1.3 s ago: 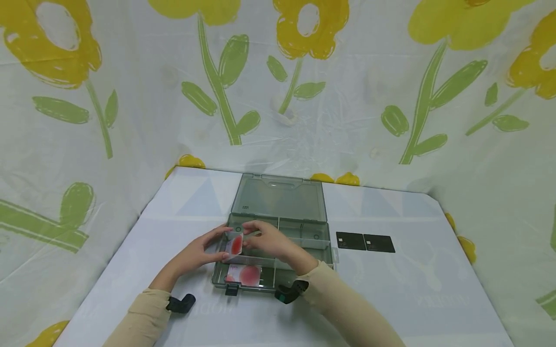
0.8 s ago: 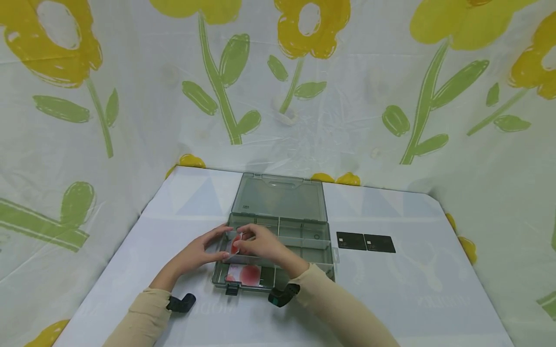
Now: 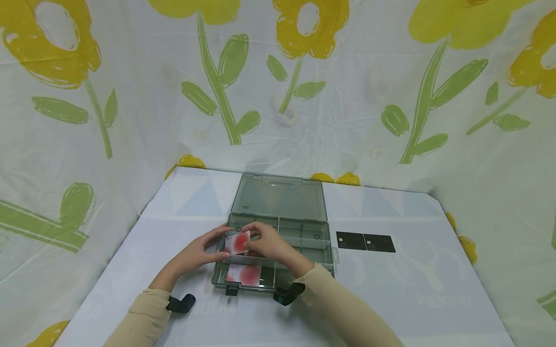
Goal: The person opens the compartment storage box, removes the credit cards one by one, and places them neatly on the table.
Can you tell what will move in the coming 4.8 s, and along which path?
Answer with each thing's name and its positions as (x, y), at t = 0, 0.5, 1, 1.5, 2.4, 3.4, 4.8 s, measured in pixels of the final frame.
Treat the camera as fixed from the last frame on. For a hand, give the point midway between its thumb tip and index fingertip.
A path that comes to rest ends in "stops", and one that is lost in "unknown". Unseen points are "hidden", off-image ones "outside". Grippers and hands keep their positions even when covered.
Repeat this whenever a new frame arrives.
pink and white credit card: (238, 243) (242, 243) (249, 243) (260, 243) (286, 245) (325, 247) (357, 258)
right hand: (239, 241) (246, 239) (254, 239) (266, 240) (293, 242) (333, 244) (364, 254)

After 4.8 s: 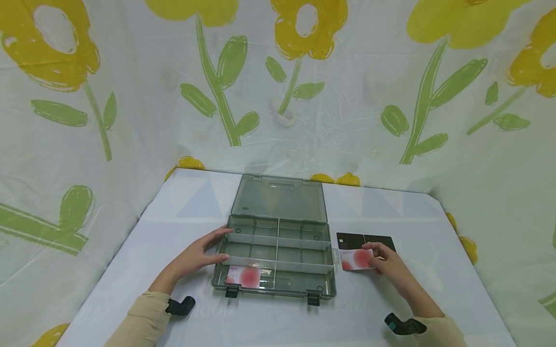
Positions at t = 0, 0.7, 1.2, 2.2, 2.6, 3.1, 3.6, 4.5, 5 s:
right hand: (365, 255) (360, 259) (359, 261) (360, 259) (359, 256) (352, 252) (338, 253) (307, 256) (283, 261)

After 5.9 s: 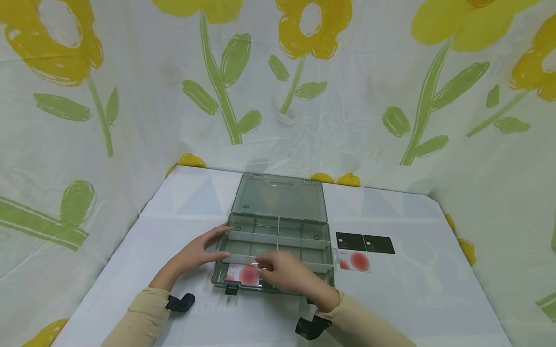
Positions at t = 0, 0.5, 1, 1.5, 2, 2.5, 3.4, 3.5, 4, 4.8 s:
pink and white credit card: (242, 274) (242, 274) (237, 273) (235, 274) (234, 274) (234, 274) (233, 272) (233, 272) stops
right hand: (253, 269) (252, 278) (243, 278) (250, 281) (249, 281) (248, 282) (244, 271) (244, 268) (242, 261) (231, 266)

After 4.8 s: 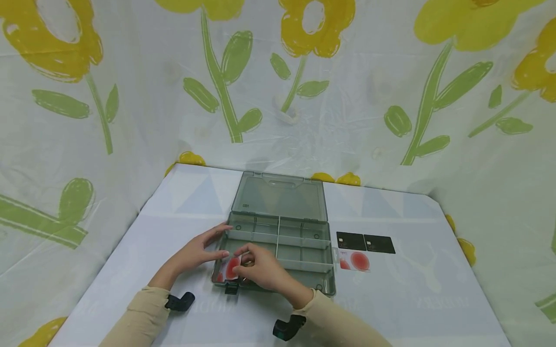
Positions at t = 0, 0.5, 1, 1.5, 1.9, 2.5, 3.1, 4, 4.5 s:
pink and white credit card: (229, 269) (231, 269) (239, 268) (245, 267) (251, 266) (266, 262) (284, 261) (317, 259) (345, 260)
right hand: (231, 265) (235, 264) (243, 263) (252, 261) (257, 261) (273, 258) (292, 256) (326, 255) (354, 254)

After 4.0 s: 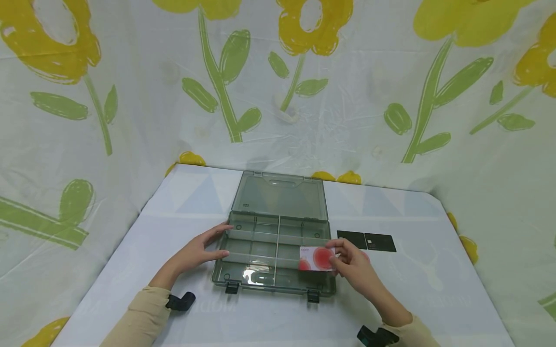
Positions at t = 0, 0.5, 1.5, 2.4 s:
pink and white credit card: (317, 258) (345, 259) (387, 261) hidden
right hand: (326, 254) (354, 253) (396, 256) unknown

